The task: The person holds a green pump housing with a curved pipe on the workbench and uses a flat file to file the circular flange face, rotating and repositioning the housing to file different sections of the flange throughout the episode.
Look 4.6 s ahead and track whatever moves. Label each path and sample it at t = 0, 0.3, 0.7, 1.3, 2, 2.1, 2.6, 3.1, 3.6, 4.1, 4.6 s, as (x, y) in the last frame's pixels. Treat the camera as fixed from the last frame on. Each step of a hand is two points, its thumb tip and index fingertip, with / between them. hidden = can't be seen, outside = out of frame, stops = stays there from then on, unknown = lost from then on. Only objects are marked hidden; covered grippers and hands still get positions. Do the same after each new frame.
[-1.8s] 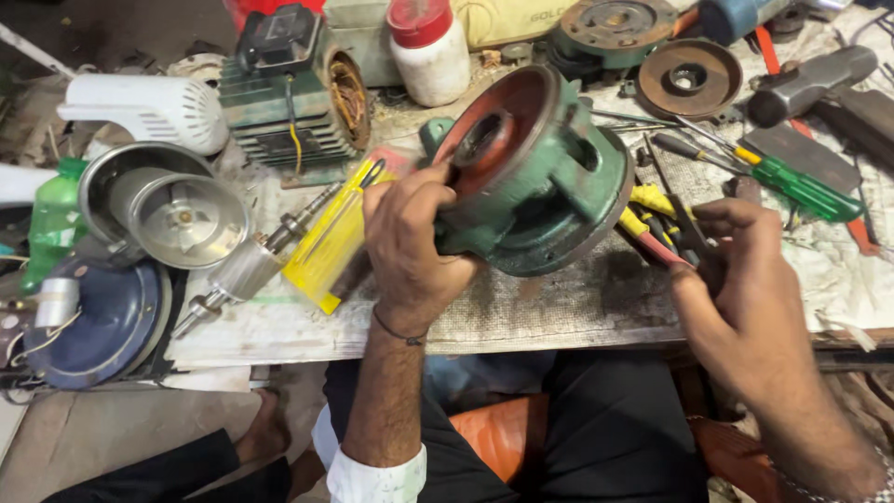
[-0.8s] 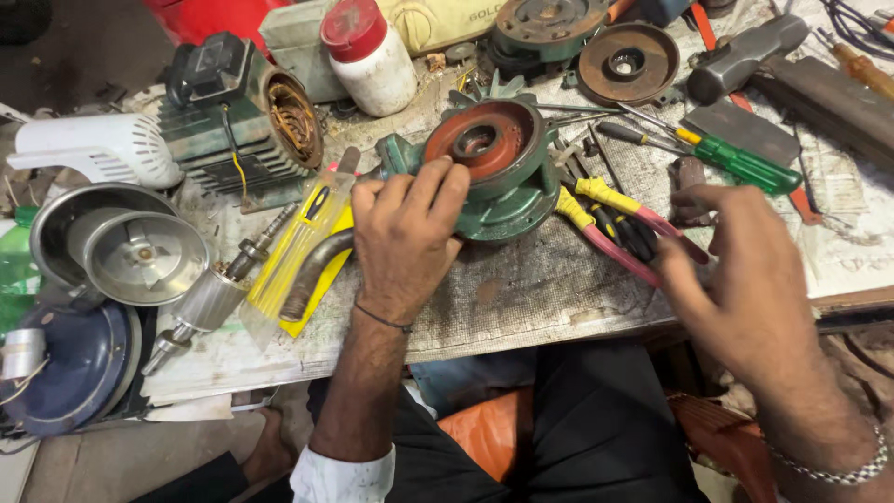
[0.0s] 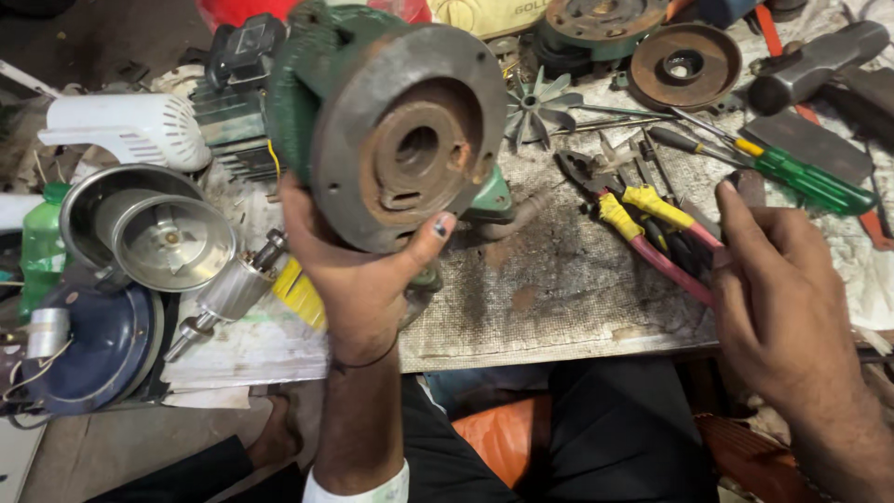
green pump housing with curved pipe: (391, 133) (406, 156) (446, 179) (418, 207) (534, 138) (523, 150) (467, 209) (458, 208) (461, 193) (435, 223) (438, 226)
flat file with black and yellow handle: (740, 196) (622, 256) (554, 239) (527, 272) (560, 218) (548, 233) (472, 276) (469, 277) (482, 275) (474, 272) (468, 272)
left hand: (447, 219)/(336, 156) (472, 246)/(350, 184) (499, 268)/(372, 192) (454, 319)/(317, 203) (537, 190)/(509, 42) (518, 213)/(495, 79) (483, 204)/(450, 144) (462, 169)/(421, 186) (462, 186)/(420, 149) (429, 302)/(362, 288) (443, 294)/(379, 290)
right hand: (724, 262)/(726, 195) (646, 288)/(620, 246) (620, 324)/(554, 243) (592, 344)/(539, 276) (592, 268)/(560, 215) (576, 289)/(547, 227) (497, 324)/(473, 270) (496, 321)/(475, 282) (508, 321)/(490, 286) (504, 316)/(480, 272) (503, 317)/(480, 271)

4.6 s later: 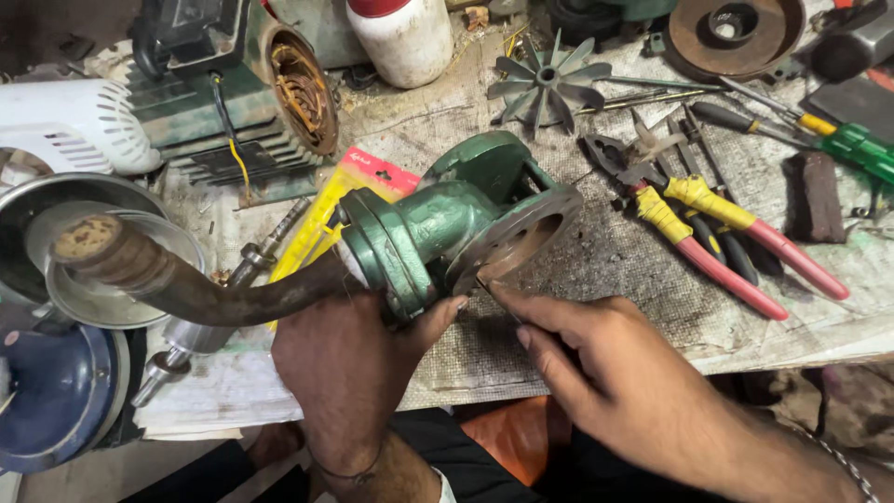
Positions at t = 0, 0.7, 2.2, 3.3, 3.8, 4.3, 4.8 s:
flat file with black and yellow handle: (487, 286) (501, 290) (494, 279) (498, 276) (499, 276) (495, 280) (540, 317)
left hand: (458, 312)/(381, 311) (465, 307)/(395, 298) (471, 307)/(328, 190) stops
right hand: (533, 340)/(501, 283) (526, 343)/(489, 279) (540, 348)/(507, 278) (551, 357)/(514, 276) (564, 358)/(523, 281) (546, 343)/(509, 284) (563, 361)/(550, 305)

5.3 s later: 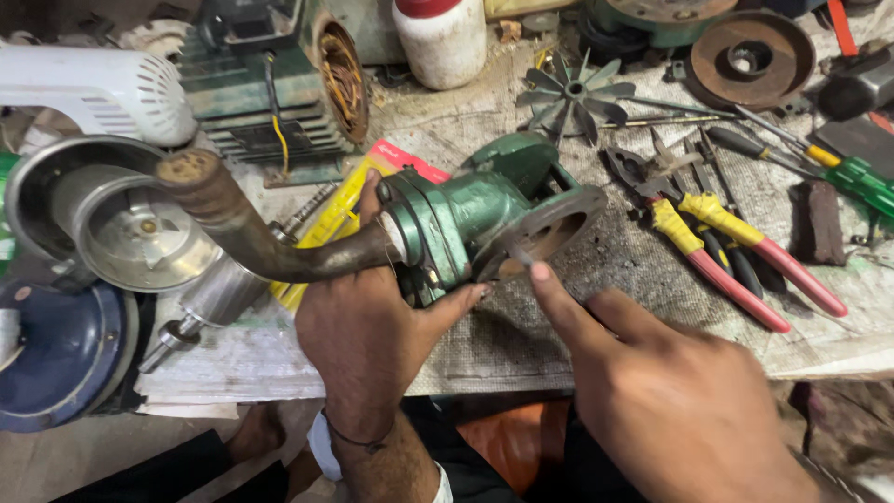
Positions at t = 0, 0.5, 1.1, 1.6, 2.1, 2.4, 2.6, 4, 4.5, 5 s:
flat file with black and yellow handle: (534, 265) (518, 260) (565, 267) (576, 308) (577, 287) (564, 285) (562, 283) (529, 267) (529, 264) (550, 280)
left hand: (480, 299)/(366, 175) (477, 297)/(371, 172) (503, 273)/(343, 173) (508, 268)/(353, 176) (505, 265)/(352, 175) (510, 266)/(353, 175) (508, 265)/(351, 174) (508, 270)/(333, 179) (504, 273)/(337, 172) (506, 270)/(337, 168)
right hand: (595, 359)/(540, 268) (581, 348)/(528, 250) (622, 346)/(587, 291) (617, 371)/(567, 305) (644, 357)/(617, 307) (635, 361)/(610, 321) (630, 355)/(600, 314) (554, 317)/(543, 279) (579, 340)/(543, 259) (578, 336)/(540, 258)

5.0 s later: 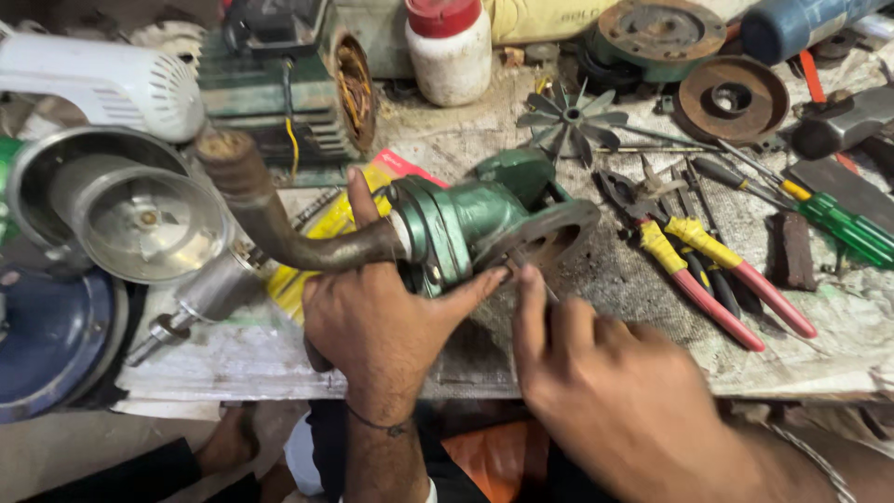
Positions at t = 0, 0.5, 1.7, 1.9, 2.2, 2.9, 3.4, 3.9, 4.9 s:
flat file with black and yellow handle: (545, 289) (828, 170) (776, 183) (808, 232) stops
slim file with dark gray handle: (745, 183) (745, 183) (746, 207) (887, 148) outside (848, 353) (560, 326) (549, 294) (545, 301)
right hand: (568, 346)/(535, 270) (836, 215)/(830, 189) (750, 218)/(763, 202) (828, 166)/(842, 160) outside/(889, 170) (758, 337)/(778, 322) (583, 372)/(595, 354) (576, 353)/(555, 301) (594, 378)/(567, 321)

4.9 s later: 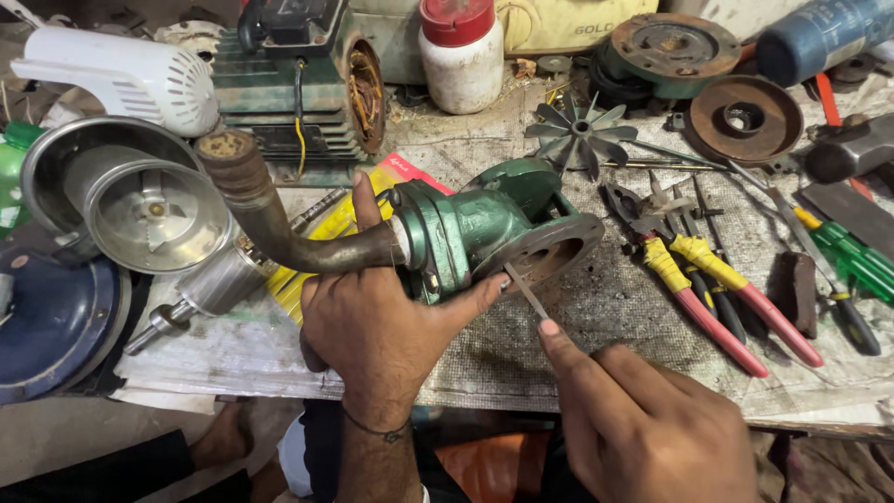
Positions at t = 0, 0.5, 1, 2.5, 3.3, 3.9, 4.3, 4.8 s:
slim file with dark gray handle: (543, 316) (539, 305) (544, 313) (562, 311) (533, 291) (533, 290) (545, 295) (552, 300)
right hand: (591, 397)/(565, 337) (569, 369)/(541, 310) (583, 385)/(557, 326) (596, 361)/(562, 307) (581, 370)/(552, 316) (579, 357)/(558, 313) (570, 356)/(556, 317) (568, 338)/(565, 320)

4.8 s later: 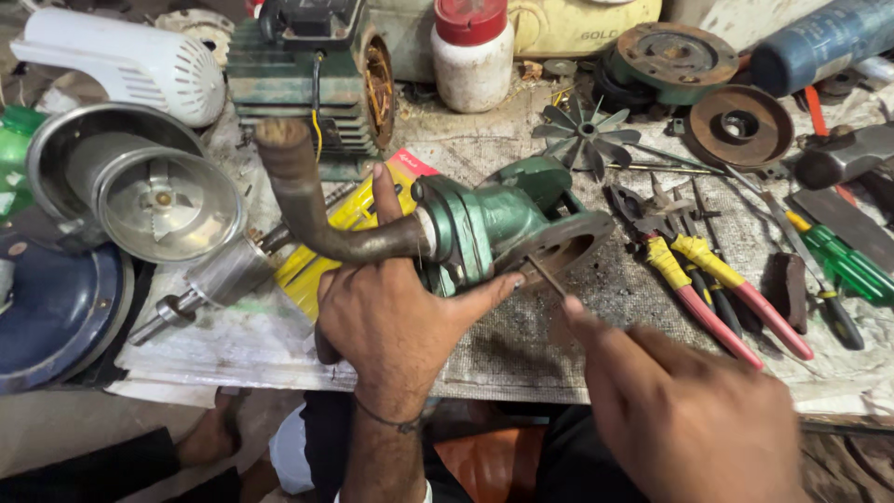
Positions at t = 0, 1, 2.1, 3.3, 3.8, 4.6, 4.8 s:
slim file with dark gray handle: (564, 295) (566, 275) (566, 270) (560, 288) (562, 309) (529, 284) (536, 286)
right hand: (579, 331)/(577, 314) (618, 338)/(600, 301) (621, 325)/(606, 298) (608, 348)/(587, 313) (609, 388)/(591, 325) (579, 383)/(562, 315) (581, 378)/(560, 314)

